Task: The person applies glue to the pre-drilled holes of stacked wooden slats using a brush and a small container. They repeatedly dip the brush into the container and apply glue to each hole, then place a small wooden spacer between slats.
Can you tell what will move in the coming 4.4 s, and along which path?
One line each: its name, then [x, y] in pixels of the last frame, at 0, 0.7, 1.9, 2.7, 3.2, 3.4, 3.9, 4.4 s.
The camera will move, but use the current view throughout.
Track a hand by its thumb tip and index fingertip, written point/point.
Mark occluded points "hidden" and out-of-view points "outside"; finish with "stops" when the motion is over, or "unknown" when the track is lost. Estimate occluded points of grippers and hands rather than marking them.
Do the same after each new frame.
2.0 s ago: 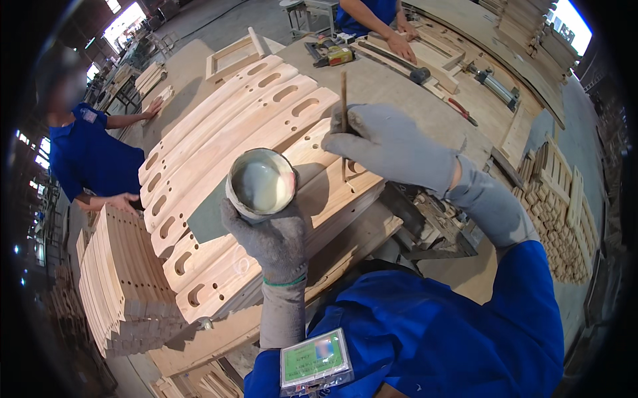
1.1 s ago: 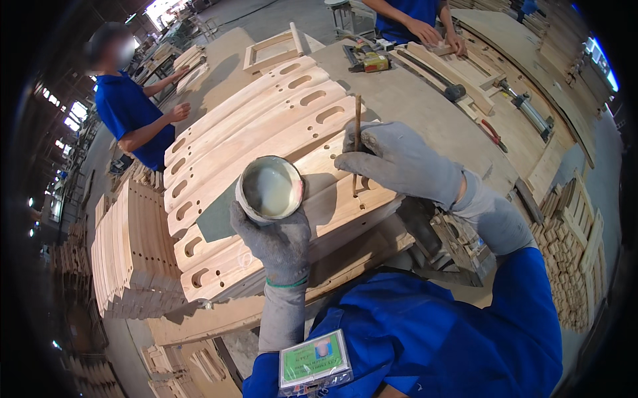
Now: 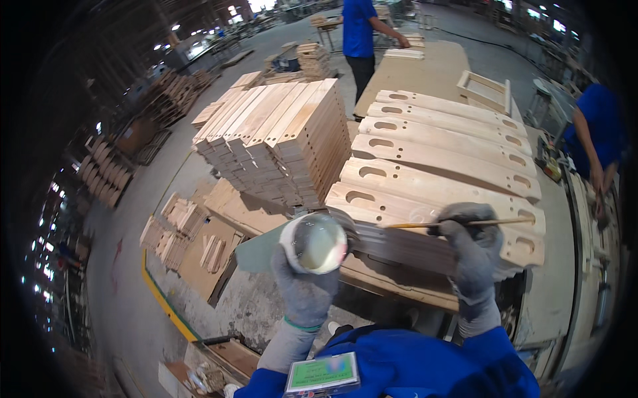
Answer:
white glue cup with flat green base: [313, 244] [186, 241] [183, 156] [195, 142] [196, 143] [196, 143] [189, 143] [183, 147]
thin wooden glue brush: [454, 224] [194, 232] [185, 134] [193, 112] [194, 111] [195, 114] [179, 121] [164, 158]
left hand: [275, 248]/[301, 222] [162, 243]/[180, 224] [172, 158]/[183, 148] [185, 140]/[198, 133] [185, 140]/[199, 133] [186, 140]/[199, 133] [179, 141]/[192, 133] [170, 152]/[183, 140]
right hand: [445, 227]/[455, 216] [192, 241]/[188, 233] [181, 130]/[189, 130] [188, 114]/[198, 116] [188, 115]/[200, 118] [189, 119]/[199, 121] [175, 118]/[183, 117] [164, 160]/[164, 155]

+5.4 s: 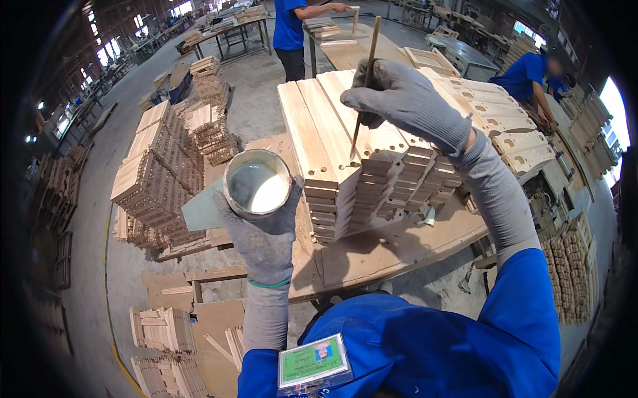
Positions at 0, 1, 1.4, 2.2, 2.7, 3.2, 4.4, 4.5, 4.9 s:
white glue cup with flat green base: [256, 184] [259, 182] [260, 191] [273, 204] [279, 198] [257, 183] [252, 192] [254, 195] [345, 188]
thin wooden glue brush: [365, 90] [348, 103] [378, 120] [391, 219] [380, 200] [388, 91] [377, 93] [389, 91] [458, 179]
left hand: [218, 194]/[246, 166] [219, 193]/[245, 164] [214, 198]/[242, 167] [218, 220]/[247, 180] [237, 215]/[251, 179] [218, 194]/[238, 166] [212, 209]/[229, 176] [214, 212]/[232, 176] [285, 202]/[317, 159]
right hand: [346, 99]/[358, 102] [333, 118]/[348, 117] [369, 112]/[369, 120] [383, 221]/[389, 210] [383, 198]/[385, 184] [368, 90]/[380, 99] [363, 101]/[374, 102] [376, 94]/[382, 99] [447, 197]/[451, 178]

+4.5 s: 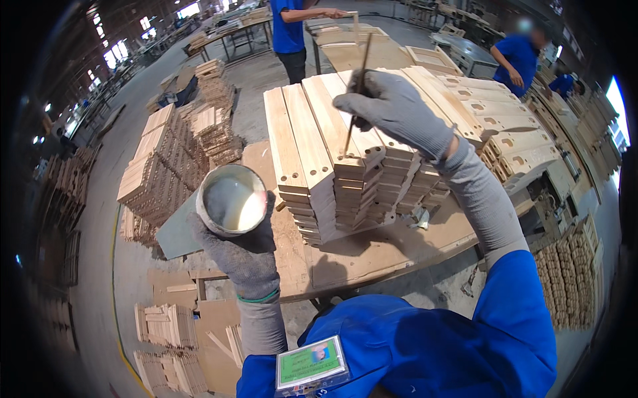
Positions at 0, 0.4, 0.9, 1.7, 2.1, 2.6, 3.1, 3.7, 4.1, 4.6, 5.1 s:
white glue cup with flat green base: [231, 201] [309, 195] [312, 195] [251, 228] [257, 226] [283, 219] [351, 195] [353, 186] [350, 186] [323, 197] [310, 199]
thin wooden glue brush: [358, 95] [420, 186] [406, 162] [381, 84] [377, 89] [376, 92] [461, 168] [462, 193] [447, 169] [403, 89] [409, 92]
left hand: [194, 216]/[212, 184] [249, 209]/[282, 167] [273, 219]/[283, 183] [234, 240]/[233, 206] [227, 238]/[241, 203] [242, 234]/[260, 197] [300, 199]/[319, 171] [300, 197]/[321, 162] [308, 198]/[328, 164] [279, 207]/[296, 178] [265, 213]/[282, 182]
right hand: [342, 100]/[353, 103] [406, 205]/[410, 185] [407, 162]/[405, 152] [366, 88]/[375, 92] [369, 95]/[383, 98] [366, 94]/[379, 100] [444, 179]/[443, 166] [458, 200]/[467, 186] [461, 158]/[460, 155] [387, 92]/[397, 97] [395, 99]/[405, 100]

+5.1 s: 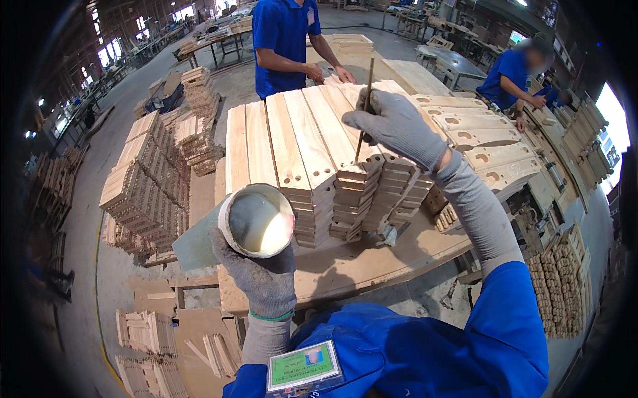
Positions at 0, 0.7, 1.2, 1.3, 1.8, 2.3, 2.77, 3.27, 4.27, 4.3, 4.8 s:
white glue cup with flat green base: [256, 221] [262, 214] [277, 215] [275, 212] [302, 218] [282, 216] [280, 216] [285, 209] [309, 199] [308, 199] [316, 207]
thin wooden glue brush: [365, 109] [365, 117] [394, 242] [392, 257] [399, 101] [393, 99] [375, 107] [390, 109] [422, 218] [422, 226] [428, 104]
left hand: [213, 233]/[231, 203] [218, 226]/[239, 197] [229, 231]/[248, 192] [234, 238]/[245, 199] [258, 219]/[280, 195] [261, 219]/[264, 195] [314, 226]/[267, 194] [300, 221]/[259, 188] [258, 207]/[280, 175] [259, 207]/[280, 175] [270, 206]/[296, 183]
right hand: [347, 118]/[362, 118] [356, 105]/[364, 114] [371, 256]/[376, 239] [376, 267]/[381, 251] [386, 95]/[390, 99] [378, 102]/[389, 109] [366, 110]/[378, 114] [382, 101]/[378, 102] [411, 225]/[421, 213] [409, 231]/[419, 220] [418, 94]/[424, 107]

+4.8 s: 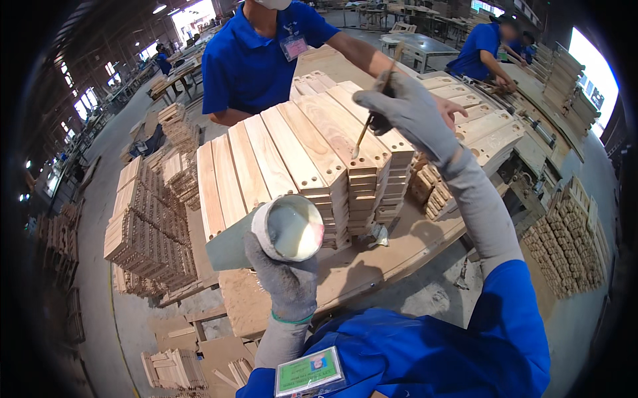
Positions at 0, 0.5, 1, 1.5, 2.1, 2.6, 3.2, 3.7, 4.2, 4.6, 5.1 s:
white glue cup with flat green base: [287, 229] [270, 235] [269, 233] [268, 233] [294, 221] [295, 212] [301, 223] [291, 225] [285, 225] [288, 224] [304, 211]
thin wooden glue brush: [378, 101] [375, 101] [367, 109] [366, 107] [399, 207] [399, 250] [399, 101] [399, 102] [398, 100] [395, 106] [404, 172]
left hand: [244, 236]/[265, 209] [228, 245]/[246, 217] [228, 244]/[244, 218] [224, 244]/[243, 217] [320, 236]/[257, 207] [254, 225]/[272, 193] [260, 227]/[279, 202] [248, 232]/[267, 206] [243, 232]/[263, 206] [245, 230]/[266, 205] [272, 215]/[284, 190]
right hand: [363, 95]/[375, 105] [355, 101]/[371, 105] [352, 116]/[369, 113] [349, 112]/[363, 113] [382, 223]/[386, 200] [384, 263]/[391, 248] [384, 96]/[397, 107] [384, 101]/[396, 106] [380, 107]/[393, 114] [378, 111]/[390, 116] [411, 158]/[409, 155]

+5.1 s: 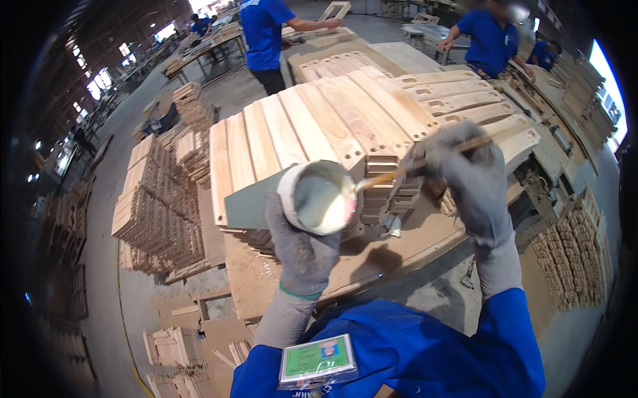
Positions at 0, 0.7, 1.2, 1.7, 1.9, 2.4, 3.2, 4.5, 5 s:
white glue cup with flat green base: [316, 197] [328, 199] [319, 210] [314, 210] [315, 209] [310, 206] [326, 203] [447, 177] [447, 177]
thin wooden glue brush: [424, 162] [417, 158] [431, 84] [431, 90] [436, 86] [432, 91] [436, 217] [438, 79] [441, 81]
left hand: [283, 200]/[296, 175] [283, 206]/[312, 176] [309, 217]/[298, 191] [302, 216]/[292, 191] [303, 219]/[298, 191] [280, 210]/[288, 187] [283, 208]/[302, 183] [436, 167]/[444, 157] [434, 167]/[441, 158]
right hand: [432, 149]/[429, 145] [423, 145]/[419, 143] [419, 87]/[426, 91] [422, 95]/[431, 96] [423, 90]/[430, 93] [423, 91]/[430, 92] [430, 217]/[437, 204] [426, 79]/[437, 84] [432, 82]/[438, 83]

